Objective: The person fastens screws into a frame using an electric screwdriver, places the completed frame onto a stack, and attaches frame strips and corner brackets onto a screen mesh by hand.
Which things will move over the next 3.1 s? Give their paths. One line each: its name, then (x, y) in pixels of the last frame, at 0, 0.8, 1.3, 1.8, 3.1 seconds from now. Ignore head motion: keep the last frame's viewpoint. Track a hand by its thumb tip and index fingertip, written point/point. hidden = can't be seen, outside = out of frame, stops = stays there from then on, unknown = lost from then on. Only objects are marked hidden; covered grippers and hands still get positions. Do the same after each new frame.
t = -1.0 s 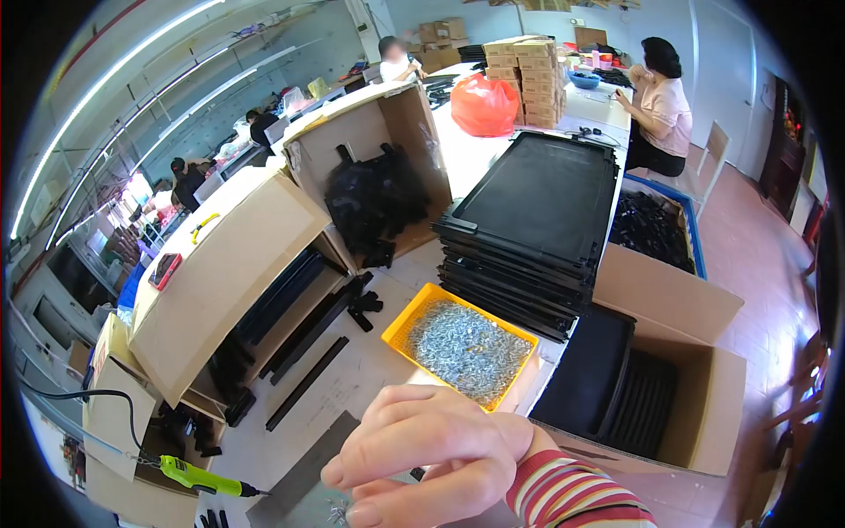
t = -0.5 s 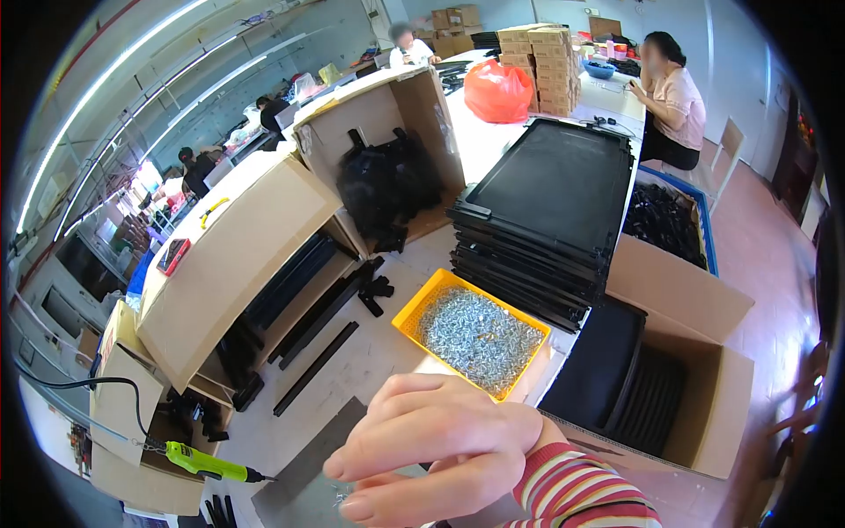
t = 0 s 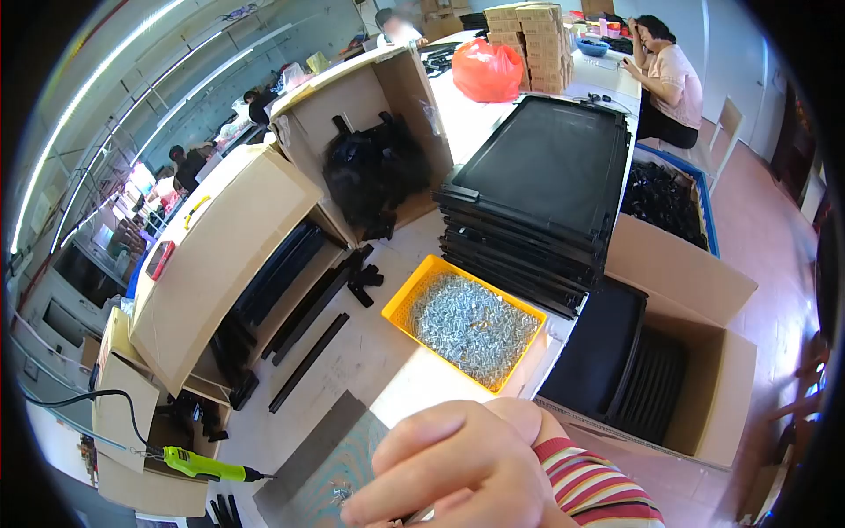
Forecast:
left hand: (375, 520)/(379, 519) (391, 523)/(390, 520) stops
right hand: outside (409, 513)/outside (371, 397)/(345, 353) (249, 395)/(217, 368) (208, 479)/(188, 435)

